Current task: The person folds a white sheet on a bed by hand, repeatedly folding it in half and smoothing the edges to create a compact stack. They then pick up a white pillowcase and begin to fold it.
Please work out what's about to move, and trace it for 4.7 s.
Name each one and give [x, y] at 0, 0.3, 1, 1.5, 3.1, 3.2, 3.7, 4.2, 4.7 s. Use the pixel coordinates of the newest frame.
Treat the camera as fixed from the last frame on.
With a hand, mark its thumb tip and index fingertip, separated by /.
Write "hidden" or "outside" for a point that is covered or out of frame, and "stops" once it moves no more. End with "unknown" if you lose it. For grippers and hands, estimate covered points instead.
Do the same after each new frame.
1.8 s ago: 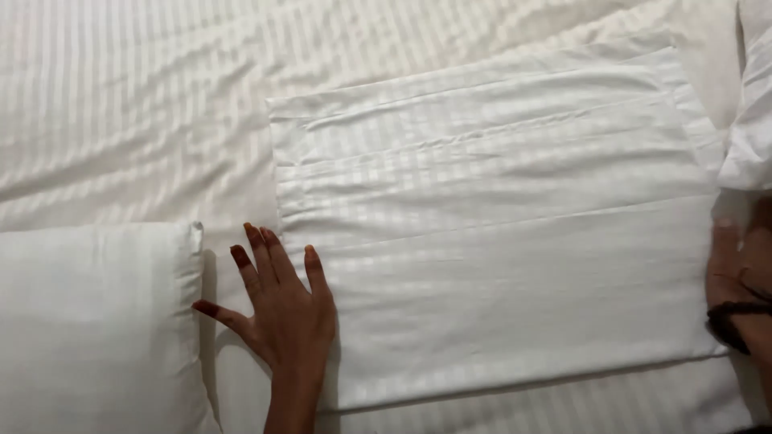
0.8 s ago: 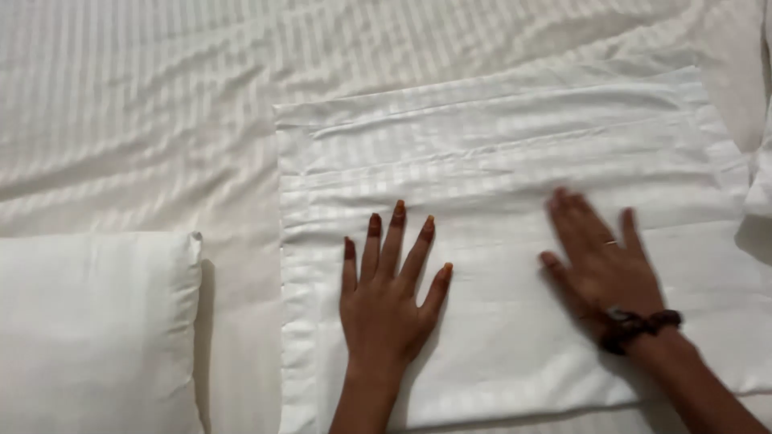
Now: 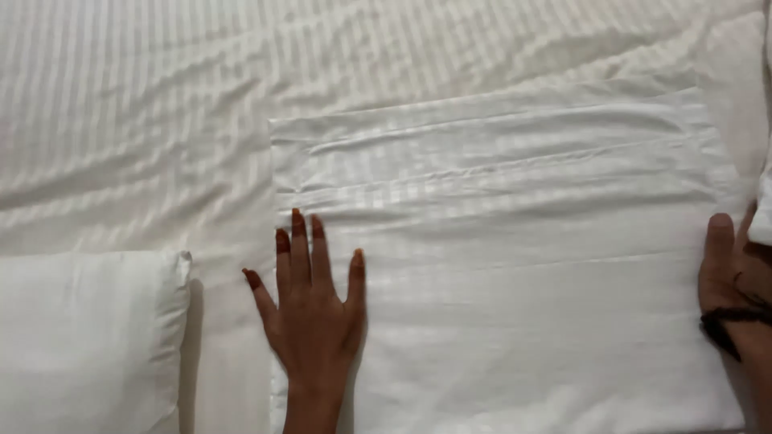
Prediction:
left hand: [356, 257]/[311, 216] [354, 251]/[301, 214] [440, 257]/[396, 216] [406, 182]/[392, 140] [378, 121]/[348, 82] [356, 121]/[324, 83] [295, 130]/[262, 96] [386, 135]/[345, 98] [493, 143]/[484, 105]
right hand: [701, 220]/[750, 201] [591, 234]/[646, 186] [477, 280]/[477, 222] [504, 200]/[519, 143] [592, 108]/[628, 57] [609, 108]/[648, 57] [677, 100]/[725, 55] [657, 110]/[689, 61] [500, 144]/[504, 103]

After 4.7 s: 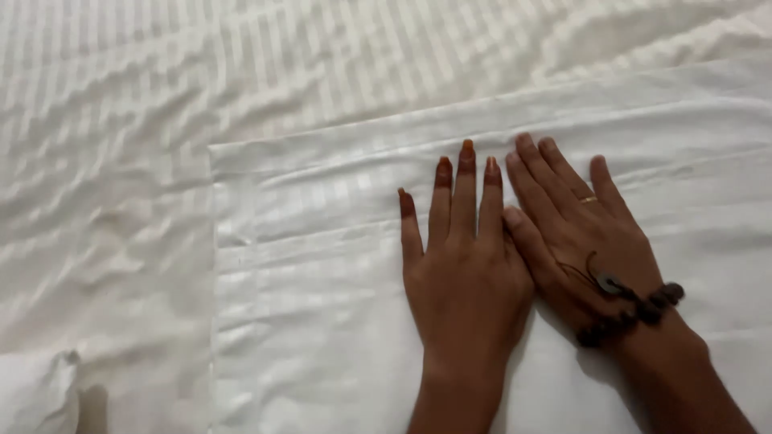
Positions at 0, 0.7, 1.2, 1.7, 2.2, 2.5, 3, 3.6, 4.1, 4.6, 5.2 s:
left hand: [506, 215]/[494, 163] [505, 211]/[479, 161] [463, 210]/[438, 160] [433, 213]/[405, 163] [390, 215]/[355, 167] [368, 214]/[330, 167] [339, 218]/[297, 170] [308, 224]/[258, 185] [283, 229]/[220, 195] [256, 227]/[194, 202] [479, 208]/[439, 157]
right hand: [515, 211]/[518, 153] [533, 208]/[549, 143] [555, 212]/[573, 137] [593, 201]/[622, 134] [613, 177]/[642, 124] [633, 167]/[659, 122] [663, 163]/[679, 124] [467, 244]/[494, 123] [115, 344]/[148, 220] outside/[376, 347] [581, 192]/[598, 129]

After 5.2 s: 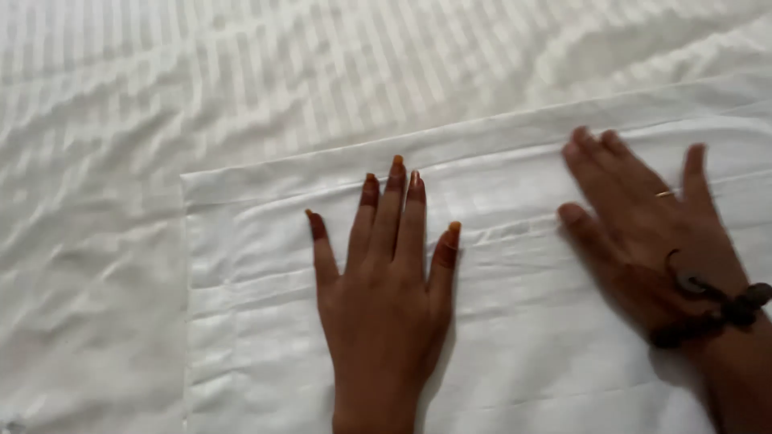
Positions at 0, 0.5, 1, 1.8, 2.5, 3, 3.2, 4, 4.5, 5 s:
left hand: [454, 232]/[411, 175] [386, 226]/[358, 170] [310, 231]/[267, 183] [378, 219]/[303, 166] [532, 294]/[520, 218] [424, 303]/[411, 240] [385, 331]/[357, 263] outside outside outside
right hand: [565, 214]/[583, 146] [707, 164]/[715, 128] unknown

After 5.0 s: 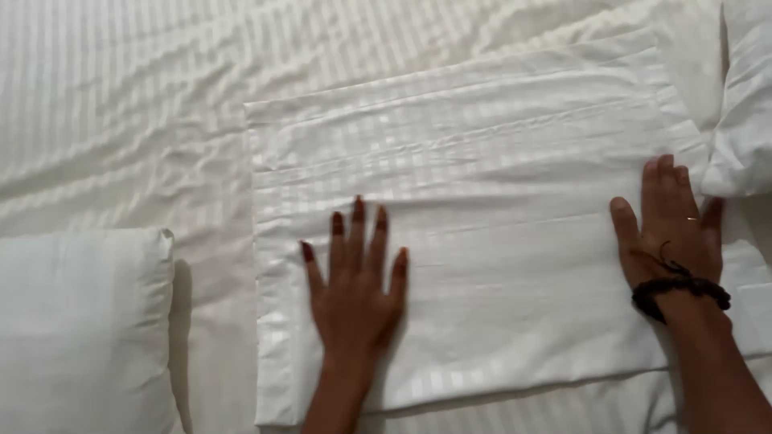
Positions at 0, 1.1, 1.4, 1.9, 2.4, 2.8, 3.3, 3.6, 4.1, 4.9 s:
white striped pillowcase: [476, 223] [476, 223] [476, 223] [476, 223] [476, 223] [465, 216] [460, 228] [441, 223] [442, 220] [389, 225]
left hand: [400, 253]/[376, 206] [487, 346]/[476, 287] [465, 347]/[434, 284] [362, 323]/[325, 274] [352, 322]/[317, 274] [388, 298]/[339, 263] [631, 208]/[580, 193] [639, 160]/[624, 104] [503, 120]/[496, 62] [310, 153]/[299, 91]
right hand: [617, 204]/[656, 160] [470, 351]/[477, 286] [518, 327]/[527, 264] [623, 293]/[641, 239] [714, 265]/[732, 239] [743, 291]/outside [643, 280]/[663, 255] [587, 304]/[599, 260] unknown

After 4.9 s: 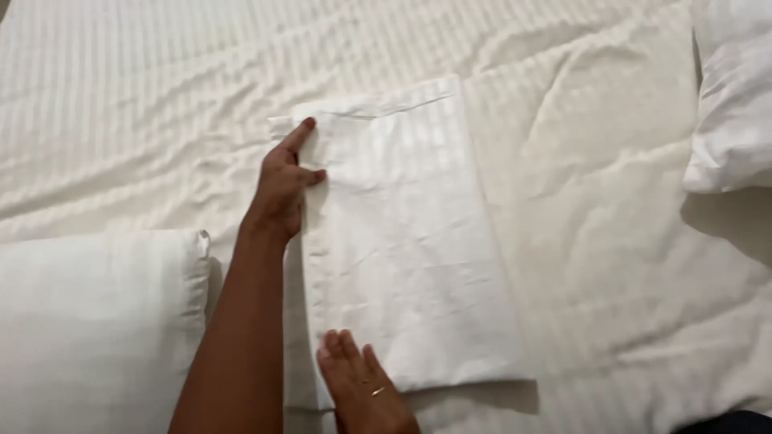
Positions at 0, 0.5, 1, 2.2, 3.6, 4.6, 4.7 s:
white striped pillowcase: [398, 241] [384, 247] [361, 248] [387, 256] [413, 246] [457, 221] [454, 221]
left hand: [324, 176]/[314, 121] [299, 193]/[287, 140] [267, 198]/[255, 151] [284, 163]/[276, 144] [303, 138]/[261, 123] [378, 243]/[341, 223] [379, 265]/[342, 233]
right hand: [348, 380]/[331, 348] [306, 385]/[298, 358] [269, 416]/[268, 386] [519, 377]/[513, 329] [457, 102]/[468, 94] [544, 287]/[563, 221] [545, 322]/[552, 245]

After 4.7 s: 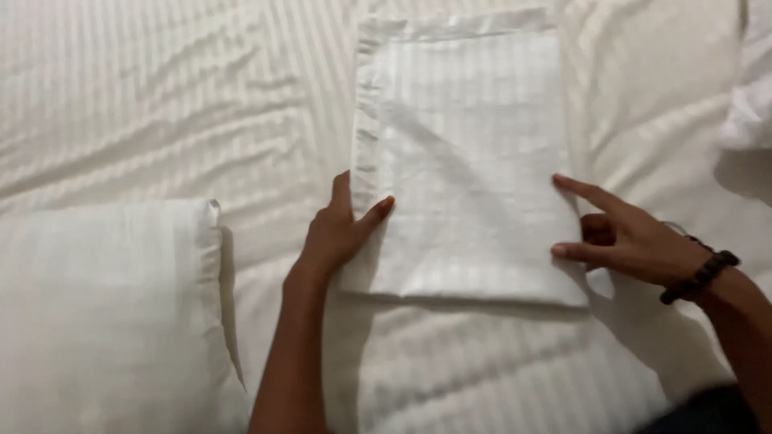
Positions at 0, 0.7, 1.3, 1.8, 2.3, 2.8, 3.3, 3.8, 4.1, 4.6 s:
white striped pillowcase: [461, 157] [470, 182] [470, 176] [470, 176] [470, 176] [470, 176] [468, 176] [484, 215] [487, 221] [487, 221]
left hand: [388, 200]/[350, 174] [417, 301]/[354, 247] [497, 256]/[483, 210] [472, 238]/[447, 199] [431, 234]/[384, 198] [382, 216]/[345, 204] [412, 205]/[381, 158] [445, 280]/[383, 207] [424, 285]/[380, 228] [494, 240]/[478, 195]
right hand: [549, 249]/[558, 179] [587, 289]/[591, 232] [481, 279]/[497, 211] [490, 261]/[519, 200] [540, 231]/[571, 181] [595, 193]/[600, 177] [570, 192]/[565, 164] [592, 230]/[594, 189] [579, 235]/[605, 188] [480, 254]/[490, 194]

